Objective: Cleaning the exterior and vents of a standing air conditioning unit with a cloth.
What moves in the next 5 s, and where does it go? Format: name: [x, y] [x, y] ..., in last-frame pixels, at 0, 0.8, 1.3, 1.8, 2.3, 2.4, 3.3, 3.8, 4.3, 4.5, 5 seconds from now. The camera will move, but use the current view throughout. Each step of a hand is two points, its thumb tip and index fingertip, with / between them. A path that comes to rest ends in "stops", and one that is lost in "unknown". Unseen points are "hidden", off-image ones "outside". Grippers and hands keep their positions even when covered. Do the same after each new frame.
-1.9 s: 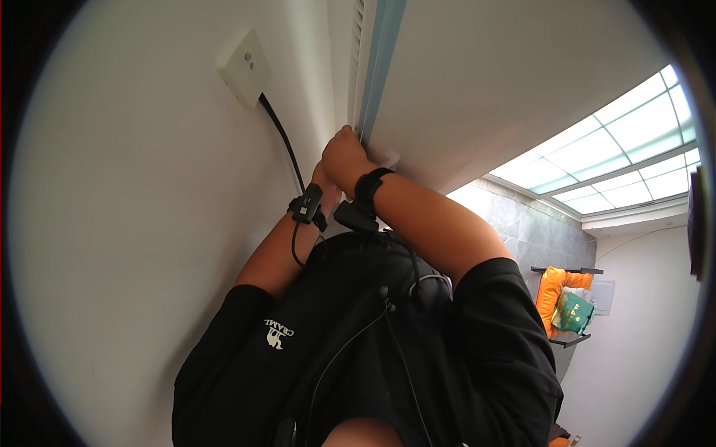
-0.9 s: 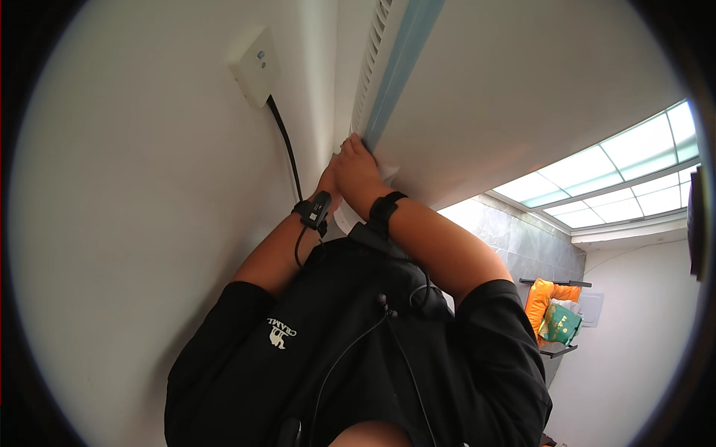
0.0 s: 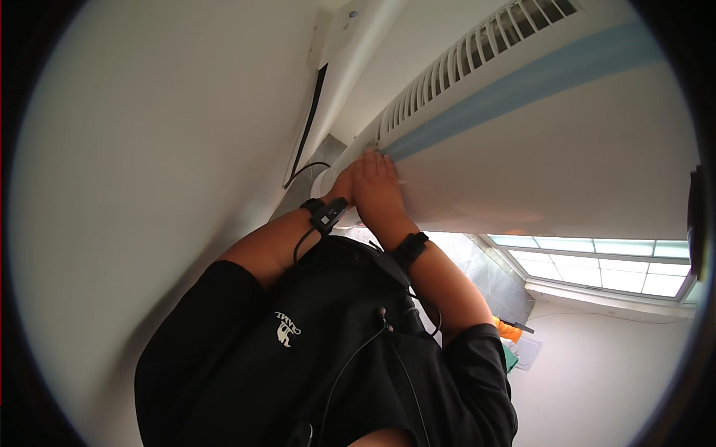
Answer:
gray cleaning cloth: [373, 149] [385, 132] [393, 113] [392, 105] [389, 122] [386, 127] [384, 147] [394, 139] [445, 109] [465, 85] [510, 50]
left hand: [374, 177]/[377, 161] [386, 168]/[386, 144] [387, 131]/[390, 114] [390, 107]/[398, 107] [382, 124]/[391, 120] [381, 129]/[390, 124] [378, 153]/[384, 144] [389, 147]/[397, 145] [436, 105]/[433, 105] [458, 75]/[454, 87] [510, 28]/[503, 47]
right hand: [363, 181]/[363, 159] [366, 187]/[363, 150] [369, 167]/[368, 127] [368, 182]/[376, 147] [363, 180]/[374, 149] [361, 179]/[376, 148] [352, 178]/[361, 158] [350, 177]/[355, 167] [338, 184]/[337, 176] [342, 188]/[340, 180] [336, 193]/[336, 185]

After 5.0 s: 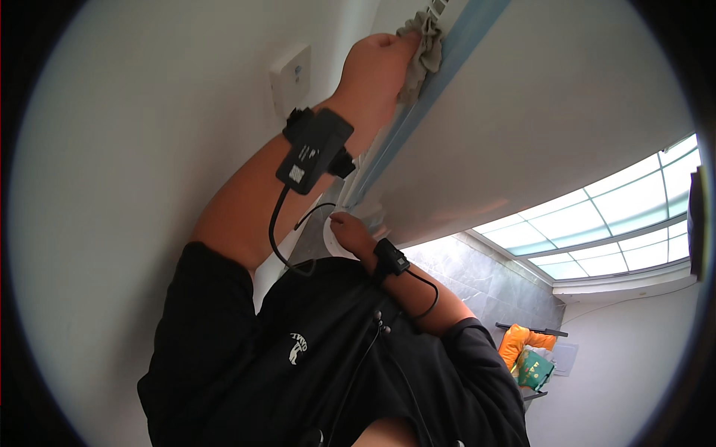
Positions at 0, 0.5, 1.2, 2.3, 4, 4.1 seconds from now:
gray cleaning cloth: [423, 54] [423, 25] [408, 19] hidden [418, 61] [425, 60]
left hand: [413, 35]/[419, 54] outside/[430, 4] outside outside [407, 67]/[409, 62] [408, 67]/[410, 63]
right hand: [332, 223]/[332, 217] [331, 224]/[330, 218] [335, 222]/[333, 217] [338, 228]/[336, 225] [355, 244]/[350, 246] [356, 244]/[351, 246]

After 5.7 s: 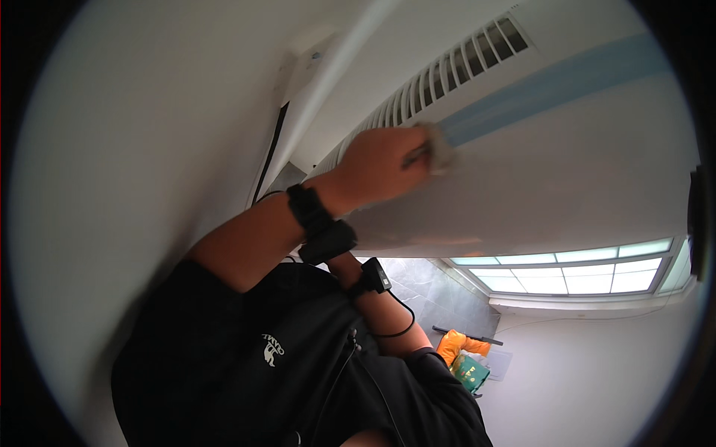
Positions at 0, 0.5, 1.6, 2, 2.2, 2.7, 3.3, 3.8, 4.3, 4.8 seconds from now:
gray cleaning cloth: [437, 150] [473, 132] [563, 29] [522, 37] [496, 44] [433, 68] [353, 142] [342, 189] [389, 158] [433, 112]
left hand: [426, 163]/[418, 155] [462, 139]/[454, 131] unknown
right hand: [295, 239]/[295, 213] [295, 231]/[292, 223] [304, 234]/[296, 232] [305, 242]/[302, 249] [304, 248]/[301, 254] [288, 250]/[286, 248] [294, 218]/[287, 211] [331, 217]/[319, 216] [332, 226]/[316, 227] [324, 234]/[310, 236]

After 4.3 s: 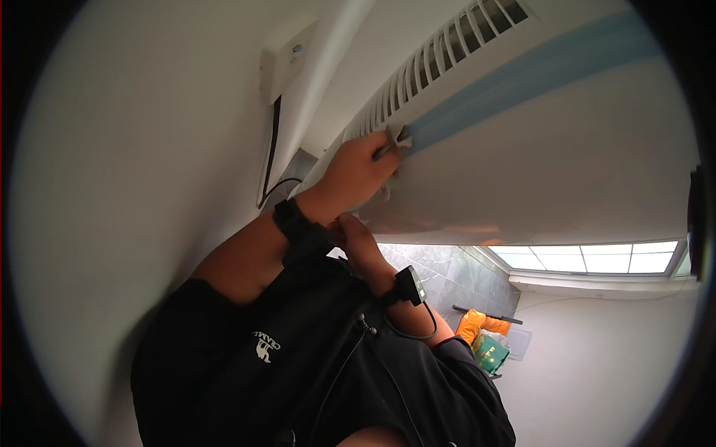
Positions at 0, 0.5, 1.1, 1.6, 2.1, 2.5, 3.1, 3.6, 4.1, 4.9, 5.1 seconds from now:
gray cleaning cloth: [397, 144] [438, 96] [343, 162] [328, 181] [325, 171] [318, 169] [365, 129] [342, 160] [318, 182] [346, 119] [348, 116]
left hand: [397, 152]/[391, 153] [451, 119]/[438, 120] [349, 165]/[349, 166] [327, 182]/[326, 182] [328, 177]/[327, 184] [322, 174]/[323, 185] [368, 145]/[358, 157] [346, 170]/[341, 177] [321, 186]/[319, 193] [347, 133]/[342, 131] [348, 127]/[345, 126]
right hand: [345, 214]/[330, 216] [339, 223]/[324, 225] [342, 240]/[331, 242] [351, 251]/[341, 254] [356, 248]/[346, 252] [356, 246]/[346, 250] [344, 239]/[333, 241] [343, 238]/[332, 239] [352, 239]/[341, 240] unknown

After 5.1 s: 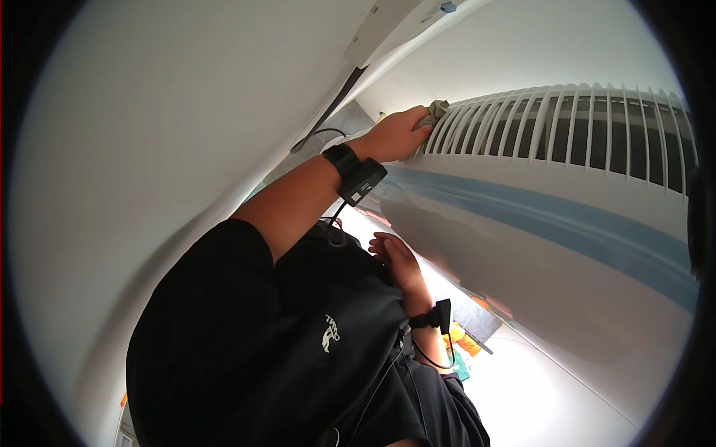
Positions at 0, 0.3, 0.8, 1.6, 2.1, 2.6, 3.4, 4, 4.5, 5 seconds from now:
gray cleaning cloth: [434, 114] [412, 142] [435, 107] [453, 98] [449, 95] [440, 95] [401, 152] [433, 177] [398, 170] [420, 175]
left hand: [431, 128]/[426, 122] [415, 155]/[410, 150] [432, 121]/[425, 120] [447, 112]/[438, 107] [441, 109]/[430, 100] [436, 114]/[421, 102] [411, 157]/[405, 147] [441, 179]/[435, 174] [407, 173]/[405, 167] [432, 174]/[430, 167]

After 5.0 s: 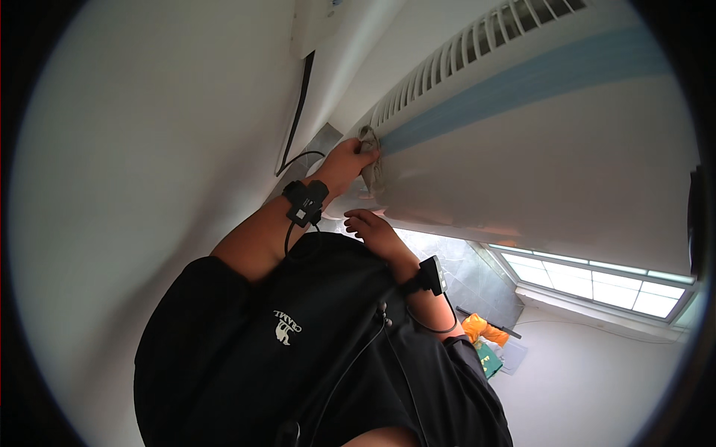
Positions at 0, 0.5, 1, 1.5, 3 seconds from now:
gray cleaning cloth: [370, 154] [375, 148] [394, 142] [422, 131] [415, 136]
left hand: [378, 148]/[378, 147] [384, 142]/[379, 140] [401, 137]/[396, 130] [431, 122]/[427, 115] [429, 117]/[423, 115]

